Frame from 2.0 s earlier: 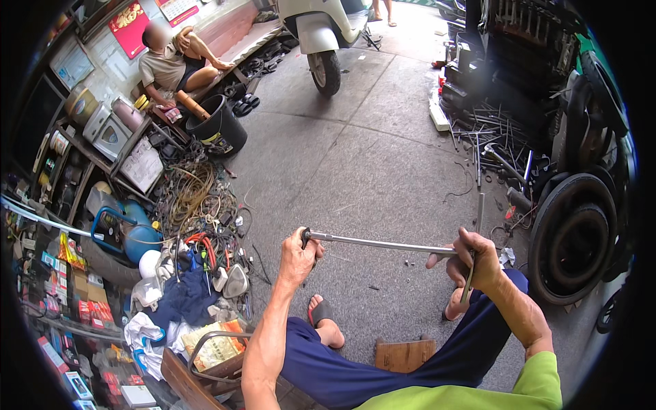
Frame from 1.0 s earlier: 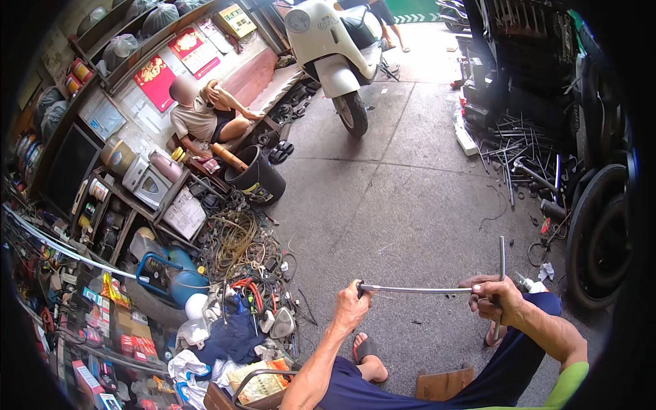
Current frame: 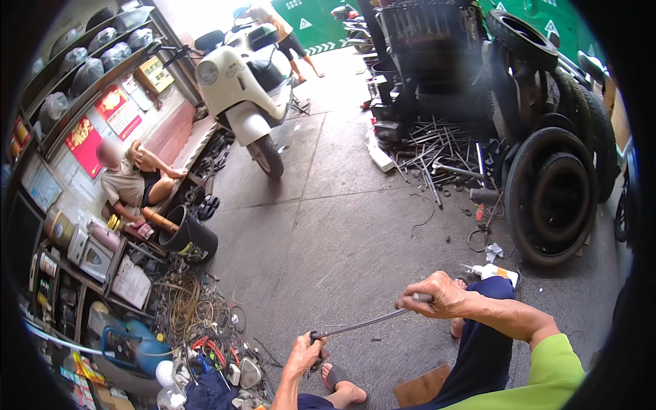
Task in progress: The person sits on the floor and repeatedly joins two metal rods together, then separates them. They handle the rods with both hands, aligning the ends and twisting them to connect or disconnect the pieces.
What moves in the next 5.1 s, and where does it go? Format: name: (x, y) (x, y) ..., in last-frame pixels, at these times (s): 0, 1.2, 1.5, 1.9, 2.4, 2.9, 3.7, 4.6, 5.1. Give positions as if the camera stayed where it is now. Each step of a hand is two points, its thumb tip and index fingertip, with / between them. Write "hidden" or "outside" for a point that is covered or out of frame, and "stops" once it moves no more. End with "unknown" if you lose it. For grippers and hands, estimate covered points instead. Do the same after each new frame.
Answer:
metal T-handle socket wrench: (374, 321) (391, 288) (394, 291) (353, 281) (366, 282) (366, 279) (360, 281) stops
black round metal part: (316, 348) (375, 354) (387, 351) (369, 345) (359, 343) (356, 348) (352, 353) stops
small silver open-end spanner: hidden hidden hidden (370, 357) (367, 358) (362, 362) (356, 367) stops
left hand: (324, 336)/(324, 343) (375, 339)/(378, 344) (379, 334)/(381, 340) (354, 325)/(362, 331) (349, 326)/(355, 331) (343, 328)/(350, 332) (339, 332)/(347, 336) stops
right hand: (403, 308)/(405, 304) (399, 263)/(399, 247) (388, 275)/(389, 267) (337, 272)/(343, 274) (355, 261)/(370, 275) (353, 266)/(375, 277) (353, 274)/(367, 279) (350, 277)/(375, 283) (353, 281)/(365, 282)

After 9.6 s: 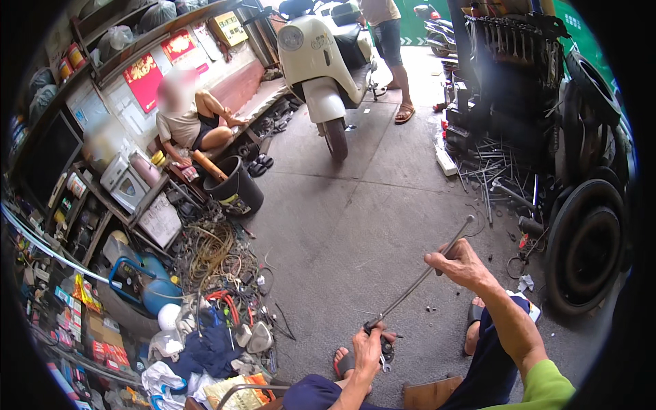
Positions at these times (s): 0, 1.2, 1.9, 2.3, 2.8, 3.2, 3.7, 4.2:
metal T-handle socket wrench: (425, 274) (452, 269) (391, 298) (388, 306) (393, 303) (396, 299) (400, 298) (402, 298)
black round metal part: (383, 346) (389, 335) (393, 333) stops
small silver open-end spanner: (383, 362) (386, 354) (393, 357) stops
left hand: (380, 322)/(384, 326) (389, 317)/(393, 317) (393, 308)/(395, 309) stops
right hand: (427, 255)/(439, 271) (425, 262)/(420, 264) (384, 308)/(392, 308) (387, 313)/(391, 308) (389, 312)/(399, 309) (390, 309)/(397, 309) (389, 311)/(396, 307) (389, 312)/(395, 313)

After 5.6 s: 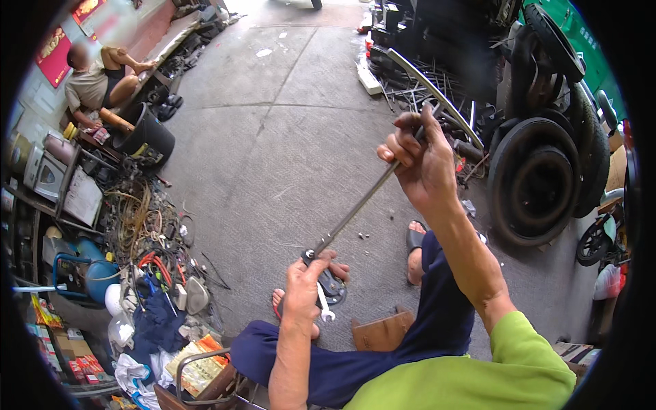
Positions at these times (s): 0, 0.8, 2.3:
metal T-handle socket wrench: (374, 189) (364, 190) (382, 201)
left hand: (330, 255)/(336, 257) (315, 255)/(326, 258) (325, 259)/(330, 260)
right hand: (435, 108)/(404, 124) (385, 155)/(374, 148) (391, 168)/(388, 172)

